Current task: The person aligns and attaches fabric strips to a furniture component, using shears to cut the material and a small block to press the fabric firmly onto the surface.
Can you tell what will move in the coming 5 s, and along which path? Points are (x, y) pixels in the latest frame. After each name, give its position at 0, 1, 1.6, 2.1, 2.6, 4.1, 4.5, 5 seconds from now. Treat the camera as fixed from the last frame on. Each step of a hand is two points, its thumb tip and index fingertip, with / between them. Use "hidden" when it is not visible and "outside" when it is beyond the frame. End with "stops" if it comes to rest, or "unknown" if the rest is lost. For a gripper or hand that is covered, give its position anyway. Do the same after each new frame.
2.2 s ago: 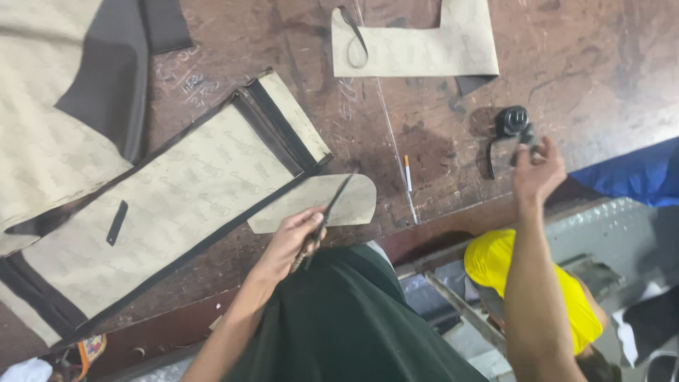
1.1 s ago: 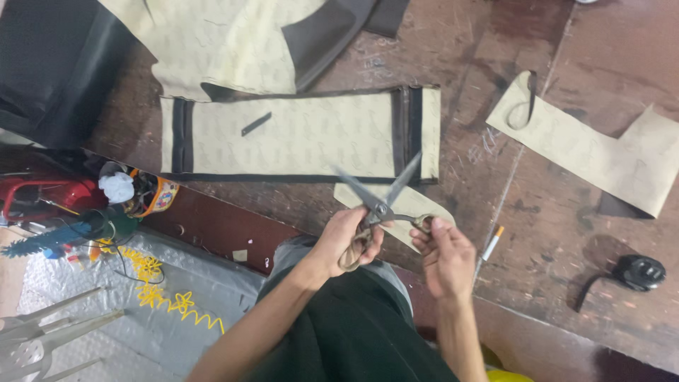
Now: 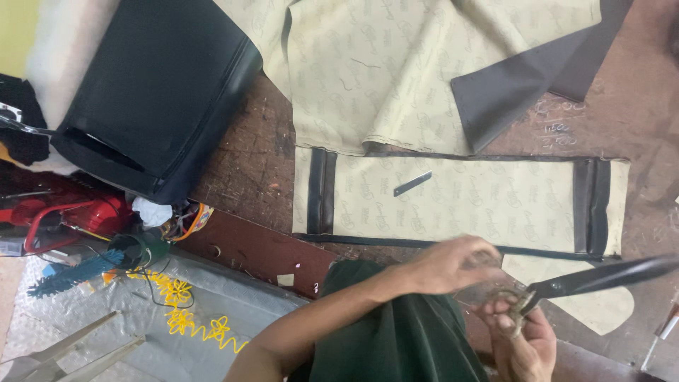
large metal shears: (557, 286) (623, 274) (633, 256) stops
small thin metal blade: (413, 184) (413, 184) (413, 184) (407, 180) (402, 179) (354, 168) stops
long beige fabric panel with dark trim: (456, 202) (437, 199) (463, 202) (465, 198) (465, 202) (453, 194) stops
left hand: (493, 275)/(490, 260) (401, 241)/(393, 237) (360, 195)/(352, 194) (359, 141)/(354, 139) (357, 140)/(354, 139) (350, 132)/(347, 137) (344, 129)/(342, 134) (343, 128)/(342, 134)
right hand: (506, 316)/(506, 295) (601, 295)/(605, 291) (525, 223)/(527, 219) (410, 172)/(438, 161) (401, 171)/(420, 163) (359, 141)/(363, 139) stops

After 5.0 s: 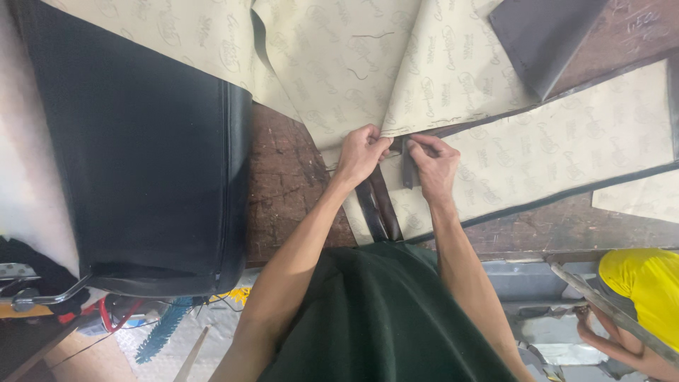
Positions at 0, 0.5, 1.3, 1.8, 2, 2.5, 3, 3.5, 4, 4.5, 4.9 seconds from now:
small thin metal blade: (407, 164) (429, 167) (576, 228) outside outside outside outside outside outside outside outside
long beige fabric panel with dark trim: (528, 150) (518, 154) (672, 114) stops
left hand: (388, 138)/(387, 143) (401, 148)/(389, 146) (606, 261)/(593, 252) outside outside outside outside outside outside outside outside
right hand: (411, 145)/(412, 138) (440, 149)/(436, 144) (611, 245)/(602, 238) outside outside outside outside outside outside outside outside

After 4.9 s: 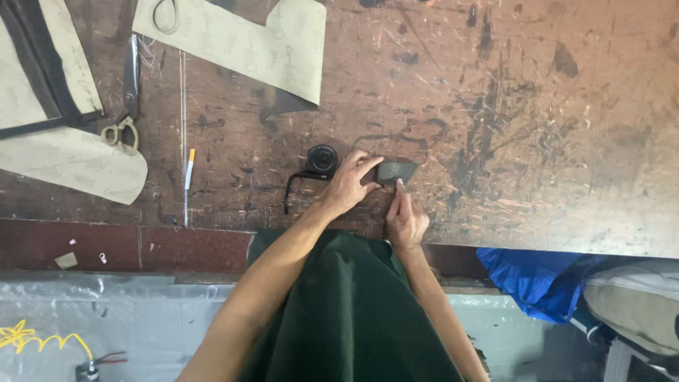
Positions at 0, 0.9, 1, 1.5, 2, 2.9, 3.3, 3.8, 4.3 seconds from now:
small thin metal blade: (400, 185) (417, 160) (400, 182) (398, 182) (404, 177) (404, 178) (405, 169) (409, 171) (412, 161)

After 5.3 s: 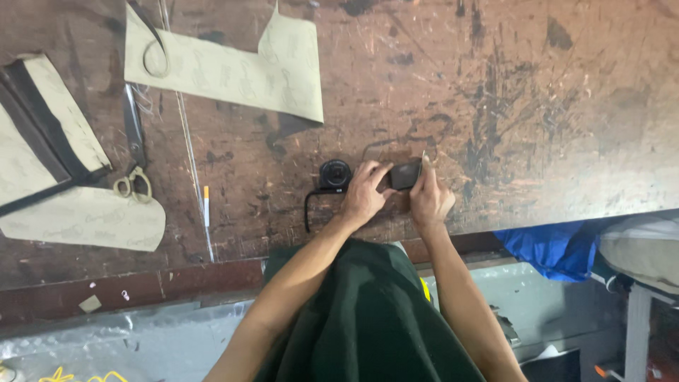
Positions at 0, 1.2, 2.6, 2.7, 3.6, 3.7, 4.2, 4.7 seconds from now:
small thin metal blade: (424, 160) (411, 189) (420, 175) (422, 169) (413, 190) (423, 165) (425, 169) (420, 176)

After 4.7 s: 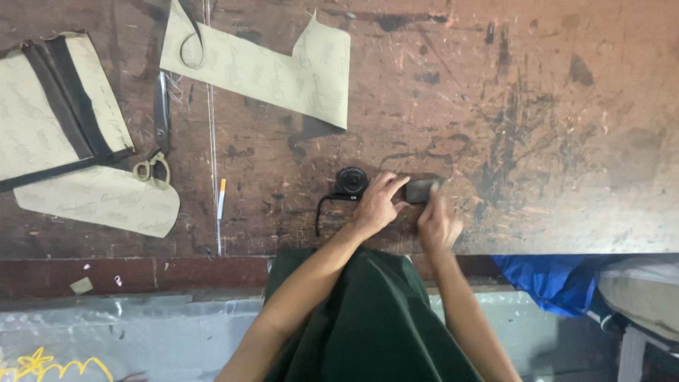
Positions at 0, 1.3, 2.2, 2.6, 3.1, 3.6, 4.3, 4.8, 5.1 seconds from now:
small thin metal blade: (435, 188) (508, 271) (448, 224) (433, 222) (433, 214) (440, 208) (435, 220) (438, 213) (433, 224)
small dark stone block: (421, 190) (439, 203) (434, 216) stops
left hand: (404, 205)/(406, 176) (417, 206)/(437, 185) (420, 235)/(418, 207) stops
right hand: (432, 196)/(432, 182) (514, 269)/(500, 262) (444, 234)/(450, 222) (431, 247)/(436, 224) (424, 244)/(433, 219) (425, 242)/(438, 215) stops

